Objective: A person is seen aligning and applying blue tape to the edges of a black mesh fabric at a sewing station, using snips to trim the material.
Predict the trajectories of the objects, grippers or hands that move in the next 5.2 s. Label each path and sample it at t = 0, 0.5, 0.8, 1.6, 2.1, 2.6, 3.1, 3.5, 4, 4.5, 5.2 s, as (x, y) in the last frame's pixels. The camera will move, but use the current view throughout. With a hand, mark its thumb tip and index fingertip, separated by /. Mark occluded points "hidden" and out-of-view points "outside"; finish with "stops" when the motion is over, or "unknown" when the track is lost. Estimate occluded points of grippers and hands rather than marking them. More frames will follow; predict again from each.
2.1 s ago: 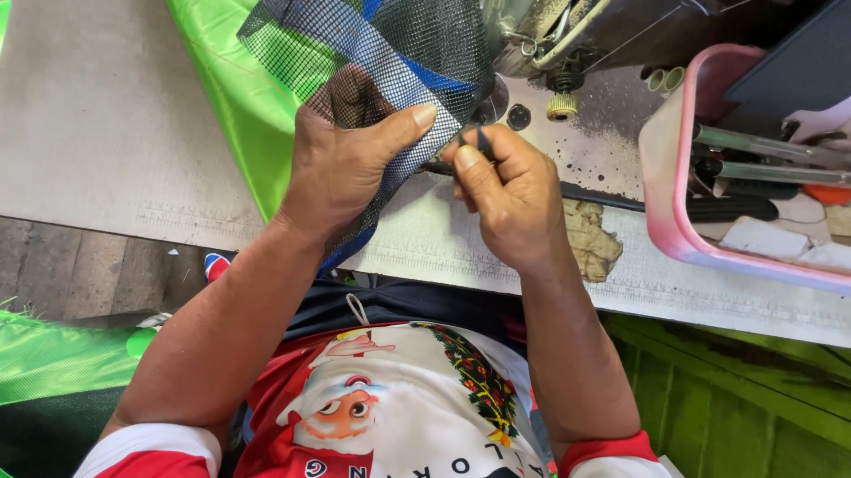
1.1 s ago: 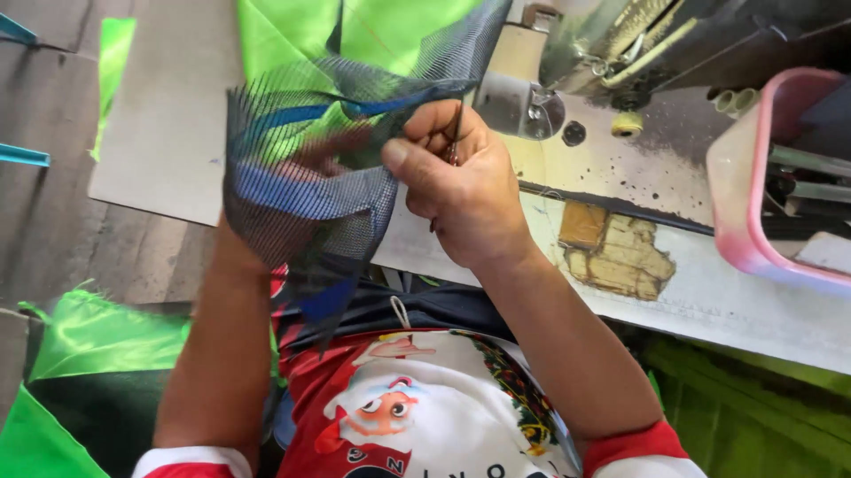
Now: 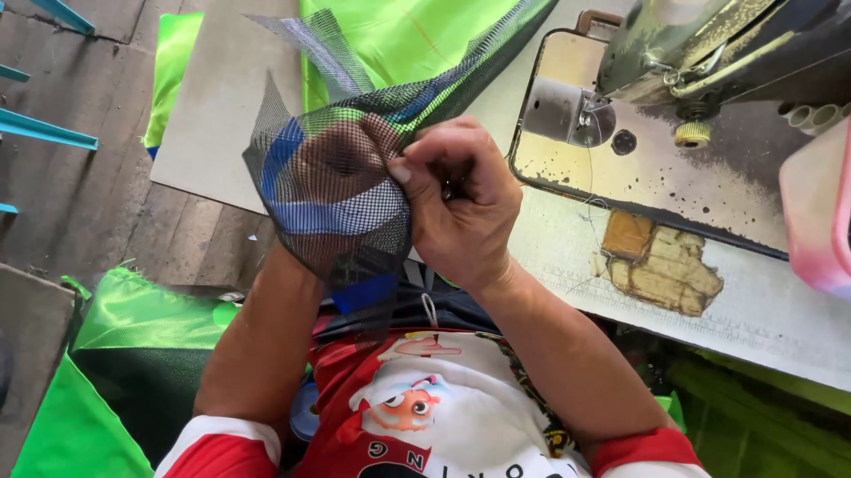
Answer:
black mesh and green fabric piece with blue tape: (366, 119) (367, 136) (364, 136) (481, 73) (497, 71) (498, 74) (495, 73) (493, 73) (498, 75) (497, 80) (496, 82)
black thread snips with red handle: (452, 183) (457, 172) (452, 169) (573, 139) (580, 147) (576, 146) (574, 145) (573, 145) (570, 146) stops
left hand: (383, 161)/(395, 148) (346, 180)/(405, 167) (391, 231)/(382, 147) (541, 106)/(521, 124) (542, 106)/(541, 102) (540, 109)/(537, 112) (539, 111)/(535, 118) (528, 118)/(521, 127) (539, 115)/(536, 115) (545, 121)/(541, 126) (549, 127)/(545, 141)
right hand: (400, 159)/(417, 157) (410, 146)/(416, 140) (407, 146)/(420, 139) (571, 143)/(549, 142) (567, 145)/(550, 165) (563, 147)/(544, 165) (560, 147)/(544, 165) (563, 147)/(543, 165) (560, 148)/(546, 164) (566, 152)/(548, 175) (563, 153)/(546, 179)

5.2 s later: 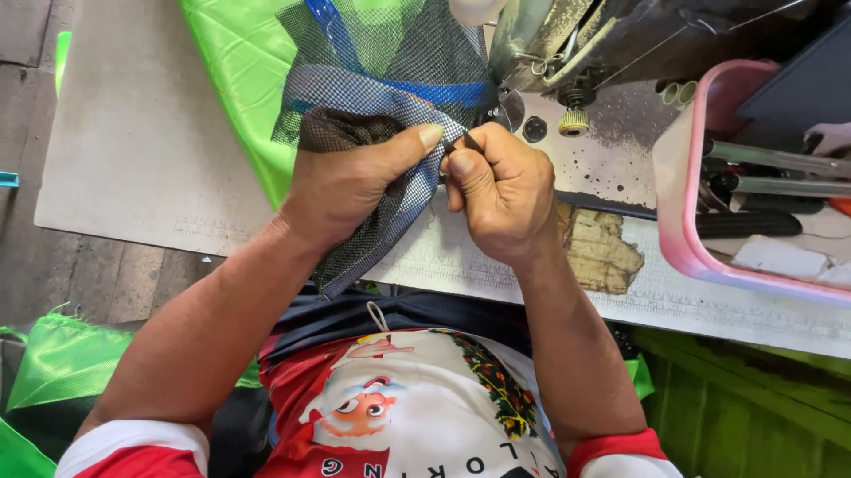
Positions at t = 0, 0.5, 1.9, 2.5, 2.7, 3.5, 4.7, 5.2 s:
left hand: (438, 121)/(436, 137) (436, 144)/(425, 123) (445, 122)/(446, 118) (439, 131)/(446, 121) (445, 134)/(441, 108) (451, 125)/(453, 122) (451, 139)/(446, 121) (432, 126)/(437, 108)
right hand: (458, 147)/(452, 173) (526, 137)/(496, 163) (463, 136)/(446, 153) (461, 132)/(449, 154) (456, 131)/(442, 152) (456, 130)/(444, 155) (459, 131)/(446, 157) (459, 140)/(452, 172)

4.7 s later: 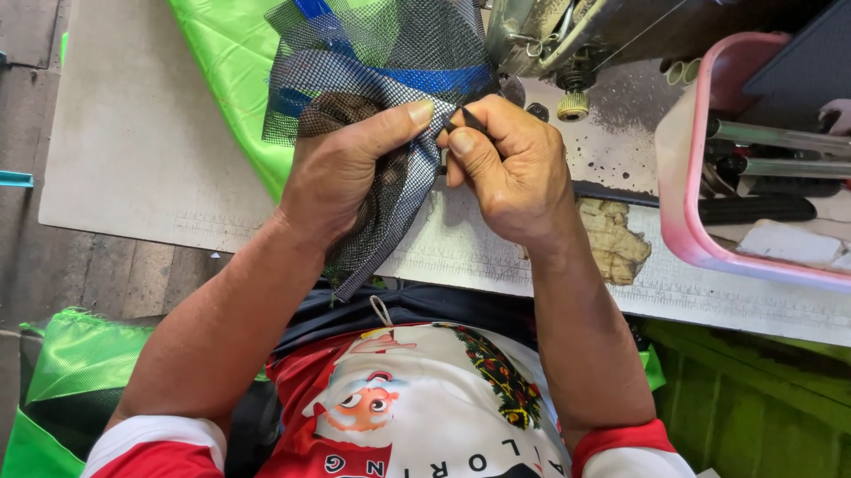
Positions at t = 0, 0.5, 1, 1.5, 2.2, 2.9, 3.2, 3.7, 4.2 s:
black mesh and green fabric piece with blue tape: (370, 69) (368, 71) (371, 73) (359, 87) (323, 98) (352, 168) (326, 156) (340, 164) (360, 158)
black thread snips with red handle: (469, 123) (468, 129) (464, 139) (485, 159) (481, 175) (467, 256) (442, 262) (467, 208) (474, 201)
left hand: (445, 129)/(441, 111) (425, 116)/(431, 98) (443, 125)/(434, 140) (415, 145)/(405, 162) (368, 169)/(354, 171) (358, 313)/(414, 257) (377, 207)/(419, 176) (423, 203)/(421, 186) (413, 206)/(435, 199)
right hand: (452, 120)/(440, 148) (453, 129)/(448, 163) (450, 144)/(448, 174) (436, 135)/(447, 148) (423, 152)/(439, 185) (425, 259)/(412, 205) (438, 246)/(408, 223) (476, 210)/(439, 175) (477, 209)/(447, 167)

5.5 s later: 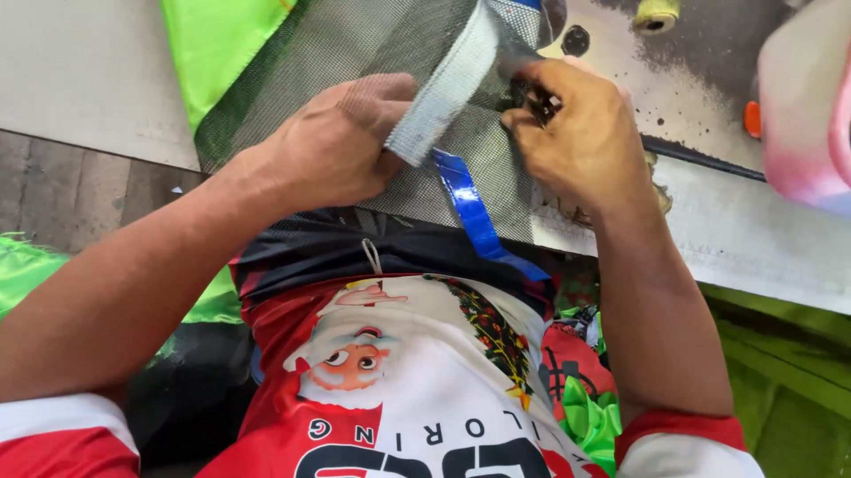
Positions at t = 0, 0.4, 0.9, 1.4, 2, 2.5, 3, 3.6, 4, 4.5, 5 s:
black mesh and green fabric piece with blue tape: (379, 66) (363, 82) (321, 80) (334, 77) (344, 97) (347, 109) (336, 103) (354, 34) (360, 58) (372, 70) (359, 83)
black thread snips with red handle: (536, 101) (531, 100) (510, 81) (500, 61) (507, 72) (530, 202) (558, 211) (564, 191) (570, 185) (595, 191) (532, 203)
left hand: (401, 128)/(408, 135) (338, 193)/(325, 179) (199, 189)/(210, 192) (375, 195)/(411, 159) (434, 217)/(425, 216) (457, 245)/(464, 221) (469, 239)/(465, 215) (535, 257)/(558, 233) (526, 238)/(538, 251) (516, 235)/(496, 250) (477, 272)/(465, 277)
right hand: (520, 114)/(504, 77) (518, 114)/(499, 72) (485, 96)/(472, 48) (459, 81)/(456, 44) (462, 90)/(479, 90) (489, 224)/(480, 192) (526, 243)/(493, 211) (524, 212)/(521, 189) (526, 198)/(524, 176) (539, 201)/(541, 188) (480, 232)/(476, 197)

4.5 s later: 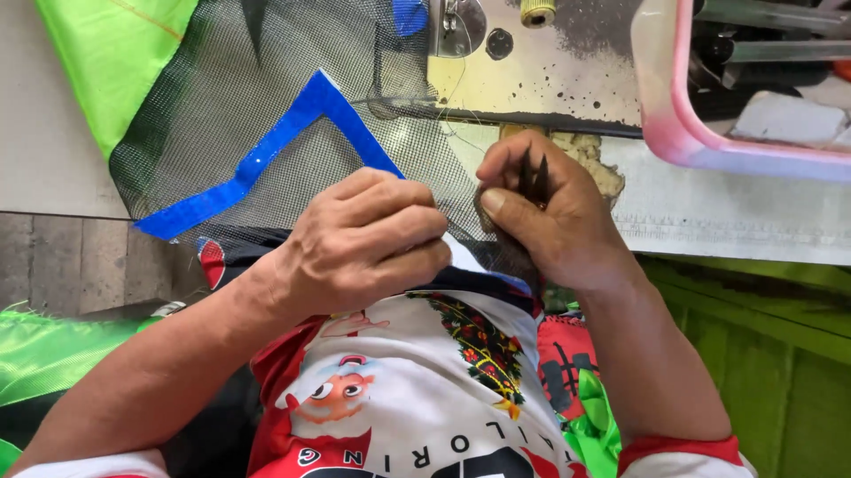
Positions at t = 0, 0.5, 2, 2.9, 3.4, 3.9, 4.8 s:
black mesh and green fabric piece with blue tape: (293, 100) (284, 113) (260, 35) (263, 29) (260, 35) (265, 38) (262, 46)
black thread snips with red handle: (533, 179) (476, 200) hidden (444, 57) (441, 54) (441, 54) (454, 103)
left hand: (454, 232)/(439, 249) (423, 273)/(416, 280) (396, 33)/(367, 89) outside/(374, 53) outside/(381, 50) outside/(393, 49) (422, 24)/(417, 67)
right hand: (483, 197)/(482, 184) (431, 235)/(423, 203) (496, 131)/(465, 114) (428, 61)/(426, 73) (425, 56)/(422, 72) (427, 55)/(424, 70) (461, 68)/(430, 93)

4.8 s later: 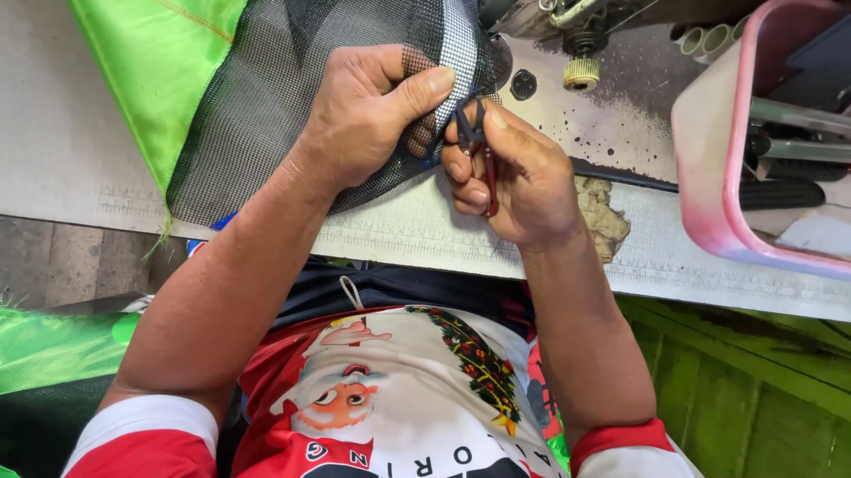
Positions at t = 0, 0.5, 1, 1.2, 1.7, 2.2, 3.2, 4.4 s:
black thread snips with red handle: (477, 149) (478, 158) (476, 158) (464, 123) (461, 115) stops
right hand: (488, 118)/(454, 137) (473, 128)/(458, 145) (469, 126)/(454, 144) (461, 123)/(454, 139) (458, 119)/(456, 136) (455, 121)/(456, 135) (466, 115)/(460, 131) (455, 119)/(452, 132)

